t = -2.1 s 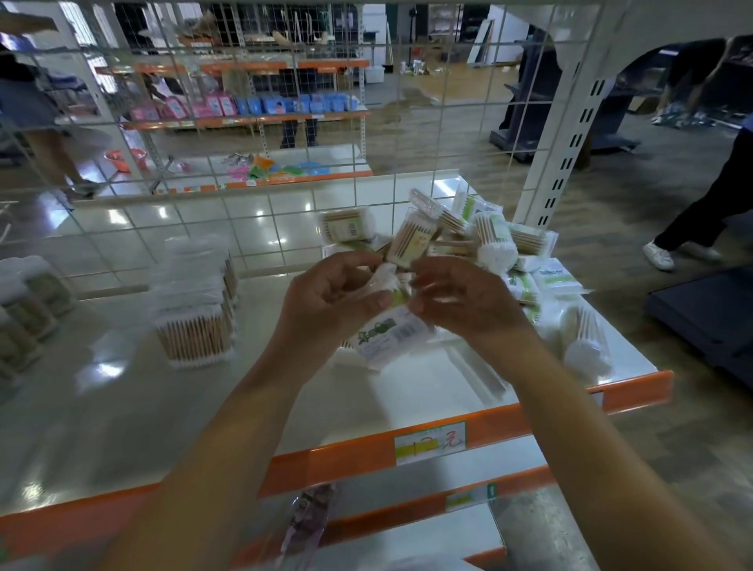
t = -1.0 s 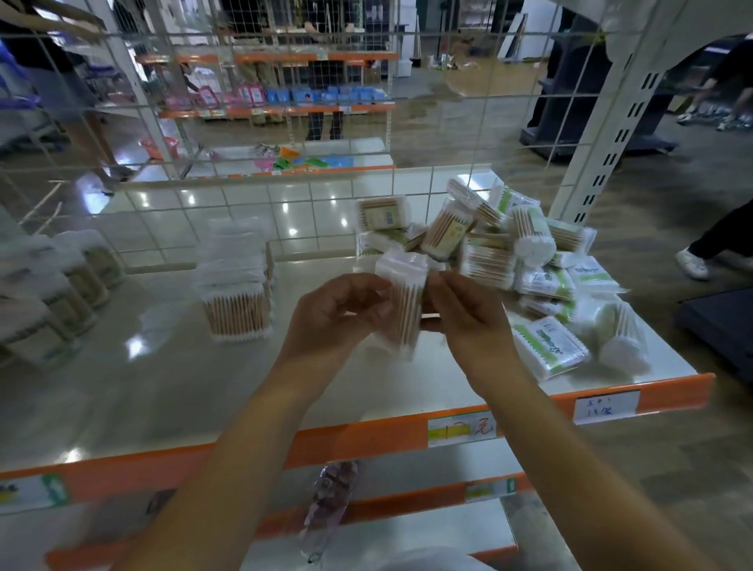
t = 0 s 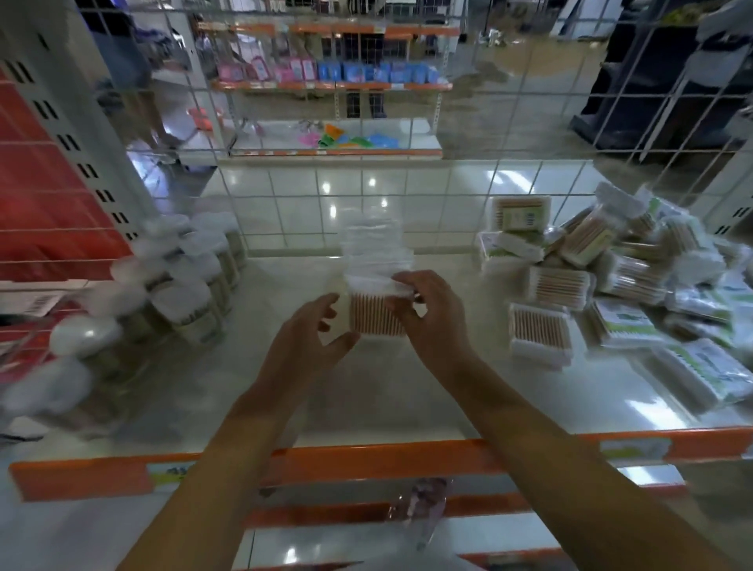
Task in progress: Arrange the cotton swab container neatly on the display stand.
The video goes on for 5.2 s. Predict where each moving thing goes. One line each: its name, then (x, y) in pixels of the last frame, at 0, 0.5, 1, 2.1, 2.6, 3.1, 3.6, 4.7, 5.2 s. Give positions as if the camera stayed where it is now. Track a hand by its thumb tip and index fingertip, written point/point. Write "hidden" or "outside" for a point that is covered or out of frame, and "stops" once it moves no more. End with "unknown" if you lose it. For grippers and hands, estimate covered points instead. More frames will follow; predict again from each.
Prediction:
flat bag of cotton swabs: (379, 307) (380, 316) (382, 317) (385, 326) stops
flat bag of cotton swabs: (541, 333) (541, 333) (541, 333) (541, 333) (542, 322) (542, 325) (571, 316) (489, 273) (387, 281)
left hand: (358, 329)/(340, 289) (366, 316)/(364, 301) (369, 319)/(363, 300) (551, 313)/(523, 297) (544, 325)/(519, 298) (545, 336)/(518, 307) (545, 343)/(536, 281) (422, 309)/(423, 257) (371, 270)/(368, 222)
right hand: (390, 300)/(395, 276) (394, 300)/(403, 268) (395, 300)/(399, 270) (557, 298)/(559, 268) (536, 323)/(554, 298) (539, 323)/(567, 318) (565, 320)/(606, 300) (489, 270)/(528, 234) (392, 283)/(426, 243)

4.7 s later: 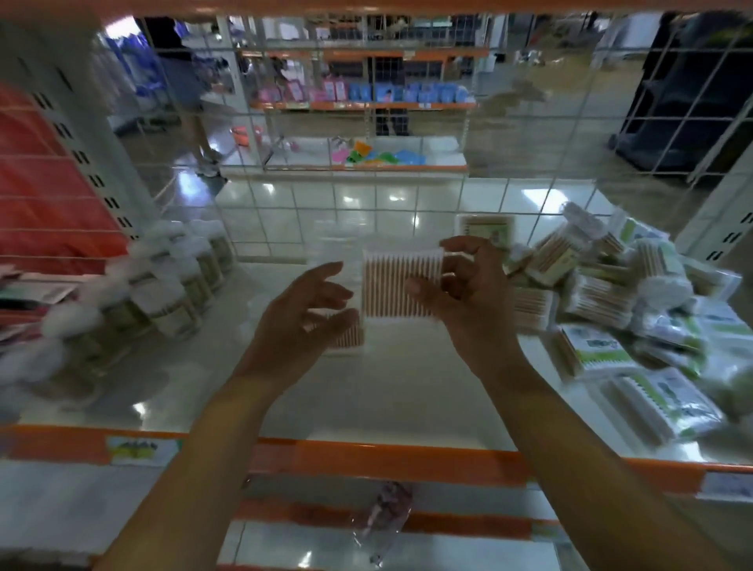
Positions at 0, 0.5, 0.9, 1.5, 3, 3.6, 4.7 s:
flat bag of cotton swabs: (401, 284) (307, 286) (304, 295) (331, 334) (335, 341) stops
flat bag of cotton swabs: (668, 404) (668, 404) (668, 404) (668, 404) (668, 404) hidden (646, 385)
left hand: (352, 315)/(348, 266) (298, 276)/(301, 232) (301, 275)/(306, 244) (317, 342)/(313, 319) (460, 352)/(461, 315) (578, 384)/(577, 367) (590, 377)/(599, 355)
right hand: (408, 281)/(442, 249) (316, 289)/(342, 253) (316, 288)/(332, 253) (368, 298)/(368, 303) (505, 323)/(502, 312) (657, 362)/(647, 335) (661, 387)/(669, 328)

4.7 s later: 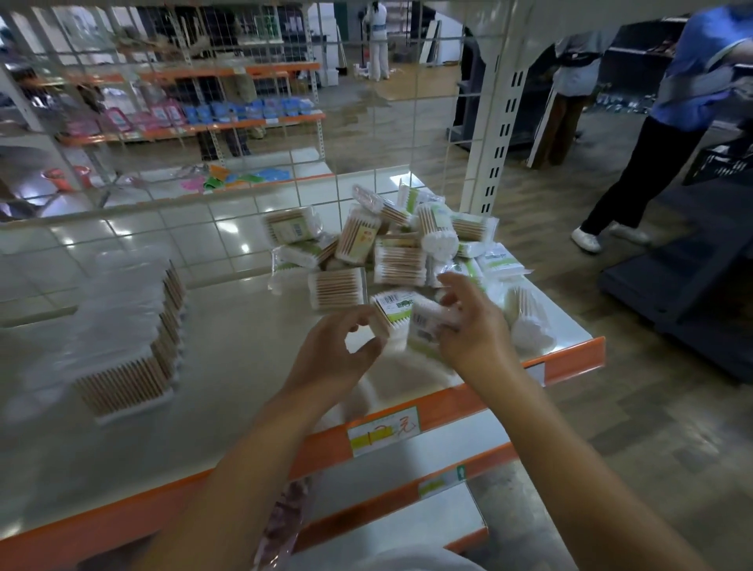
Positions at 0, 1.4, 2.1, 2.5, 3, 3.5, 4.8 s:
flat bag of cotton swabs: (432, 326) (334, 314) (329, 310) (327, 308) (188, 338) (101, 380) (115, 394)
left hand: (383, 334)/(387, 312) (322, 312)/(323, 285) (319, 328)/(324, 285) (309, 338)/(311, 294) (120, 364)/(130, 327) (43, 408)/(60, 384) (84, 350)/(61, 306)
right hand: (441, 324)/(434, 273) (357, 304)/(358, 273) (353, 297)/(350, 296) (323, 305)/(330, 285) (187, 336)/(190, 307) (92, 382)/(103, 349) (151, 350)/(165, 310)

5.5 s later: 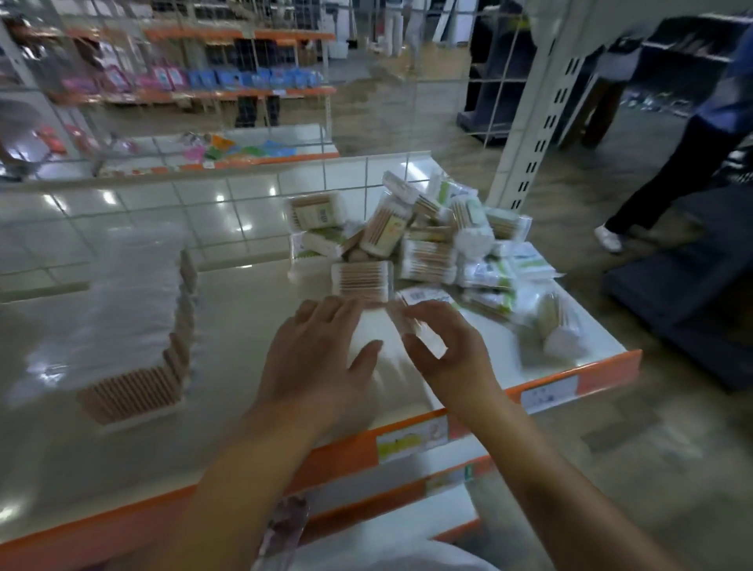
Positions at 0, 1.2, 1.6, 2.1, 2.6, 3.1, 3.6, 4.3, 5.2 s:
flat bag of cotton swabs: (426, 301) (423, 312) (423, 310) (423, 304) (411, 286) (395, 342) (397, 358) (418, 317) (302, 352)
left hand: (374, 335)/(363, 303) (393, 349)/(392, 344) (412, 351)/(413, 332) (408, 336)/(410, 314) (382, 300)/(375, 272) (392, 314)/(387, 281) (397, 316)/(383, 292) (399, 331)/(399, 315) (183, 341)/(199, 320)
right hand: (405, 332)/(401, 312) (436, 324)/(450, 312) (428, 341)/(451, 324) (423, 342)/(447, 324) (458, 305)/(447, 307) (449, 323)/(433, 311) (419, 360)/(411, 348) (441, 327)/(452, 319) (299, 366)/(309, 341)

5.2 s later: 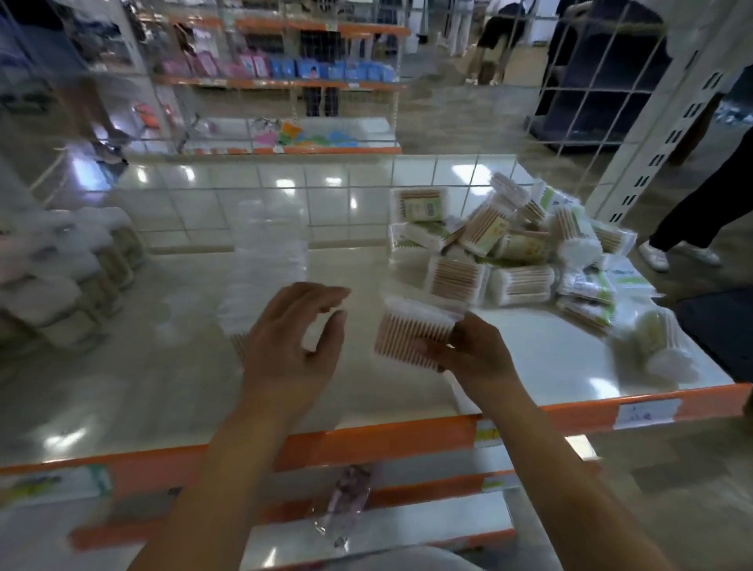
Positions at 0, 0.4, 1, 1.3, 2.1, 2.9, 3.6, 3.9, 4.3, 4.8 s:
flat bag of cotton swabs: (415, 332) (275, 345) (262, 356) stops
round clear cotton swab container: (665, 344) (665, 344) (665, 344) (665, 344) (665, 344) (658, 340) (652, 337) (664, 308) (698, 301) (739, 300)
left hand: (339, 306)/(346, 290) (215, 334)/(207, 309) (227, 349)/(237, 322) (224, 352)/(239, 330) (295, 295)/(292, 261) (614, 320)/(617, 291) (662, 340)/(633, 302) (641, 316)/(638, 278) (685, 314)/(684, 273) outside/(727, 280)
right hand: (410, 345)/(424, 323) (279, 345)/(294, 304) (270, 357)/(302, 361) (270, 359)/(299, 366) (372, 326)/(373, 315) (679, 296)/(658, 282) (643, 308)/(636, 319) (664, 297)/(662, 268) (693, 292)/(676, 276) (722, 296)/(696, 263)

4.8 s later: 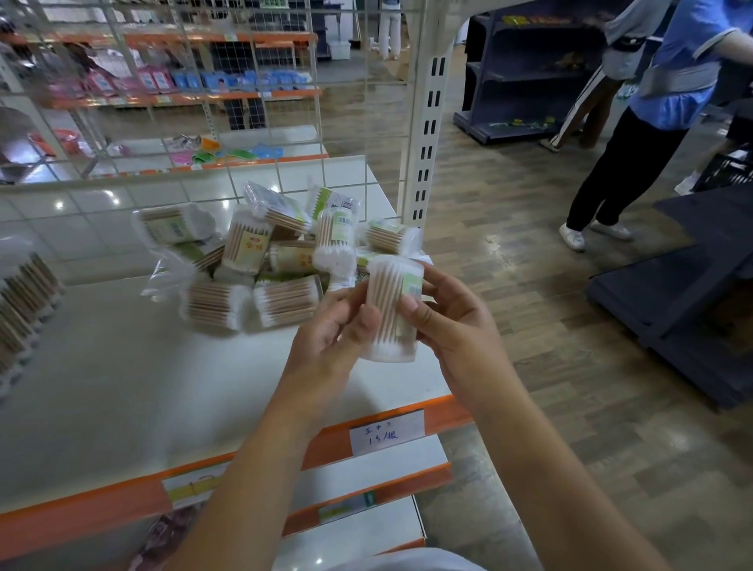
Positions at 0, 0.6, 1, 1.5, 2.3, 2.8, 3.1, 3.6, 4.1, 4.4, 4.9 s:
round clear cotton swab container: (392, 308) (362, 320) (247, 335) outside outside outside outside outside outside stops
left hand: (396, 311)/(395, 286) (372, 359)/(349, 265) (250, 344)/(171, 236) outside outside outside outside outside outside outside (95, 383)/(89, 344)
right hand: (397, 303)/(397, 265) (382, 303)/(389, 255) (233, 399)/(255, 316) outside outside outside outside outside outside outside (139, 351)/(140, 310)

